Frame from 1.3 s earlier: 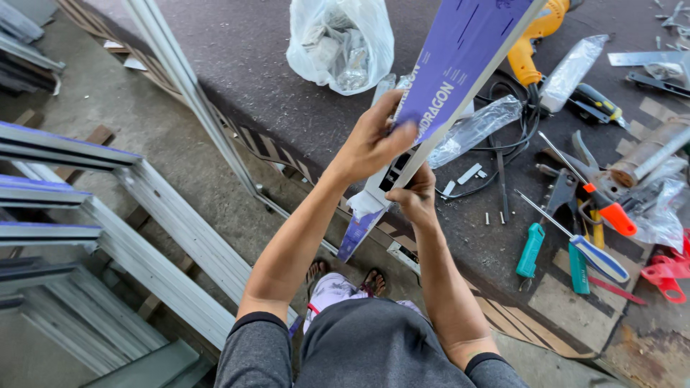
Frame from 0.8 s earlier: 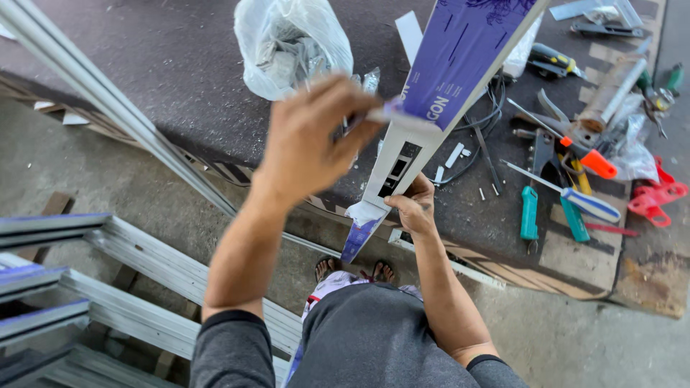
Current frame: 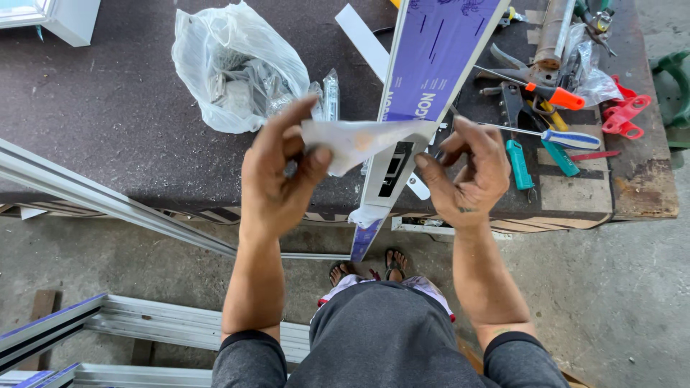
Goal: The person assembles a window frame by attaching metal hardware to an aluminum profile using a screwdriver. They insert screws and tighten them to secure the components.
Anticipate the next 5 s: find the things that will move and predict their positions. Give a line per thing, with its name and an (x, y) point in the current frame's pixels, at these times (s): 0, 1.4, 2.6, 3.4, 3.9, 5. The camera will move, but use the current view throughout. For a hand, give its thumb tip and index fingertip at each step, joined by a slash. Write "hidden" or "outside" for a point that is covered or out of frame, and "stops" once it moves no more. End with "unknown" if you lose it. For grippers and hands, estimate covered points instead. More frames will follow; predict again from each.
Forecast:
aluminum profile with purple film: (412, 119) (417, 100) (515, 101) (400, 121) (410, 126) (410, 126)
purple protective film strip: (361, 140) (393, 131) hidden (371, 177) stops
white oblong handle plate: (417, 186) (417, 186) (417, 186) (417, 186) (407, 168) (384, 143)
left hand: (323, 153)/(308, 109) (387, 158)/(385, 141) (363, 112)/(331, 86) (303, 134)/(299, 123) (336, 266)/(311, 249) (370, 157)/(357, 137)
right hand: (419, 158)/(459, 119) (397, 143)/(419, 96) (372, 129)/(387, 114) (442, 222)/(441, 219) (423, 213)/(431, 196) (435, 216)/(434, 208)

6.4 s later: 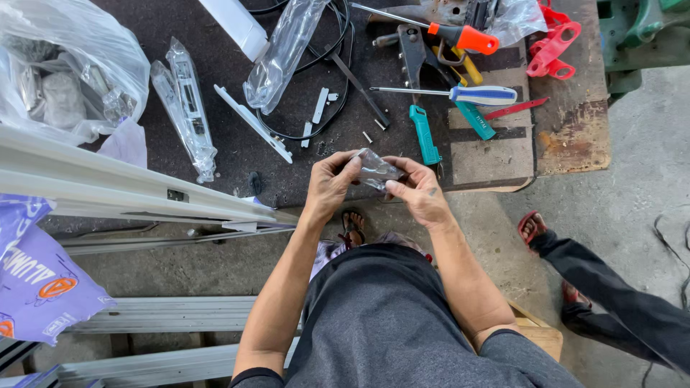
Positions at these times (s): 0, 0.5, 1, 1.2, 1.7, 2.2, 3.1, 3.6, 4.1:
small clear hardware bag: (376, 169) (369, 166) (359, 152) (353, 155) (362, 129) (396, 125) stops
metal latch piece with holes: hidden hidden hidden hidden (348, 155) (342, 148) (332, 140) hidden hidden
narrow metal strike plate: hidden hidden hidden hidden (352, 151) (344, 146) (336, 157) stops
left hand: (361, 159)/(366, 151) (354, 138)/(351, 162) (339, 132)/(351, 129) (330, 127)/(344, 135) (334, 130)/(349, 129) (349, 145)/(346, 127) (322, 162)/(320, 152) (322, 176)/(304, 145) (315, 217)/(310, 197)
right hand: (385, 183)/(380, 159) (383, 170)/(379, 152) (379, 154)/(374, 129) (371, 150)/(366, 130) (389, 121)/(385, 109) (392, 156)/(393, 143) (354, 163)/(354, 154) (332, 129)/(341, 116) unknown

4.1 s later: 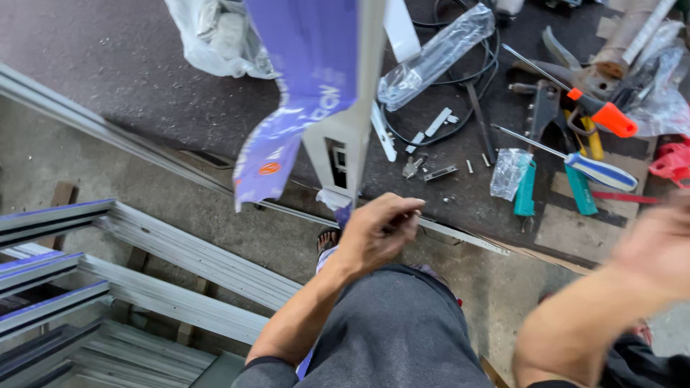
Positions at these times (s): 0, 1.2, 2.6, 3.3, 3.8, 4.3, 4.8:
aluminum profile with purple film: (343, 108) (342, 123) (354, 123) (352, 123) (359, 120) (367, 118) (368, 119)
metal latch piece with holes: hidden (425, 191) (450, 220) (442, 195) (419, 150) (389, 138) (387, 136)
left hand: (408, 221)/(416, 200) (352, 155)/(364, 123) (354, 158)/(367, 105) (358, 155)/(372, 127) (366, 156)/(380, 112) (377, 150)/(373, 100) (379, 144)/(366, 97)

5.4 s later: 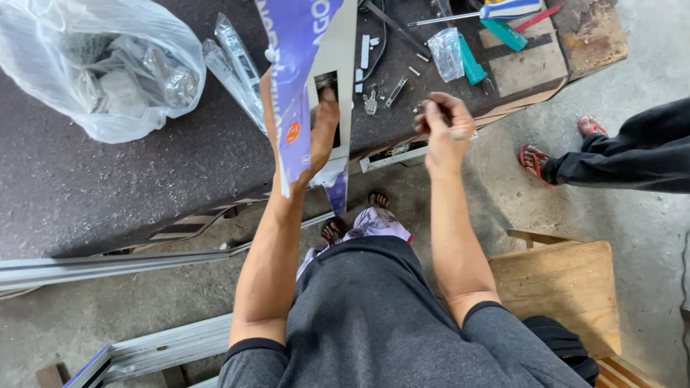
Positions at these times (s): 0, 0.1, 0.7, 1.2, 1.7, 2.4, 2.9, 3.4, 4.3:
aluminum profile with purple film: (326, 54) (324, 51) (266, 84) (240, 80) (225, 69) outside (229, 64) (216, 83) (222, 91)
blue and white screwdriver: (485, 13) (485, 13) (485, 13) (485, 13) hidden hidden (431, 92) (437, 91) (441, 93)
small silver screw: (417, 109) (417, 109) (419, 110) hidden hidden hidden hidden hidden (491, 25)
left hand: (324, 97)/(298, 66) (324, 101)/(300, 73) (310, 122)/(290, 106) (301, 127)/(289, 118) (290, 132)/(278, 121) (300, 82)/(296, 74) (290, 120)/(282, 108) (280, 134)/(258, 116) (282, 131)/(259, 117)
right hand: (423, 100)/(425, 94) (436, 97)/(437, 91) (422, 104)/(422, 100) (395, 24)/(393, 22) outside outside (478, 19)/(478, 17) (480, 26)/(468, 24) (486, 39)/(474, 32)

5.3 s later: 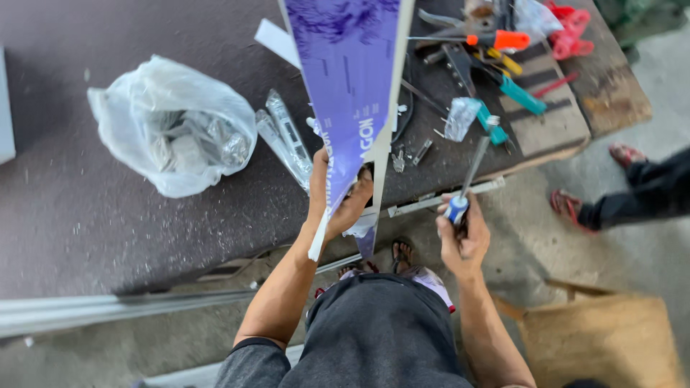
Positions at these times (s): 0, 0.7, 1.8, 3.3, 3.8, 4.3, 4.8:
blue and white screwdriver: (461, 200) (400, 290) (436, 297) (437, 301) (439, 294) (441, 291) (437, 295)
small silver screw: (493, 121) (369, 171) hidden hidden hidden hidden hidden
right hand: (442, 214)/(465, 188) (391, 313)/(416, 283) (442, 337)/(464, 316) outside/(520, 376) (452, 364)/(502, 359) (471, 369)/(526, 353) outside/(523, 368)

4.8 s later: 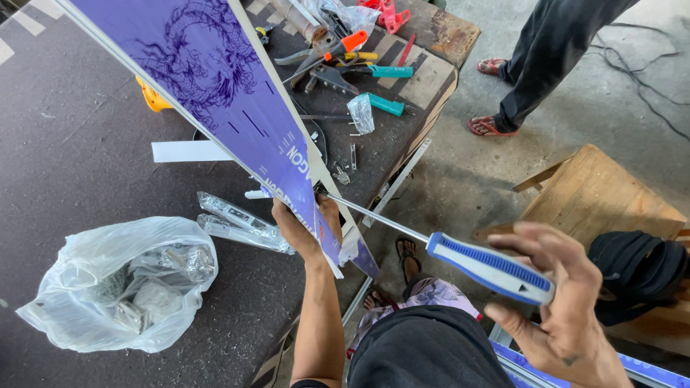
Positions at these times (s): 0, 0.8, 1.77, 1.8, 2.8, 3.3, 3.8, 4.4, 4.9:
blue and white screwdriver: (439, 245) (439, 249) (435, 254) (434, 256) (467, 250) (449, 218) (468, 214) (470, 223) (469, 263)
small silver screw: hidden hidden hidden hidden hidden hidden (320, 172) (384, 217) (363, 232)
left hand: (317, 196)/(288, 187) (320, 195)/(292, 188) (316, 201)/(286, 191) (315, 201)/(286, 191) (333, 218)/(296, 202) (386, 210)/(380, 193) (335, 162)/(337, 160) (386, 220)/(379, 211) (352, 234)/(364, 224)
right hand: (504, 306)/(536, 246) (506, 316)/(536, 252) (465, 303)/(465, 252) (463, 304)/(461, 251) (487, 277)/(473, 249) (461, 240)/(453, 223) (478, 231)/(470, 215) (498, 239)/(476, 212) (494, 287)/(482, 252)

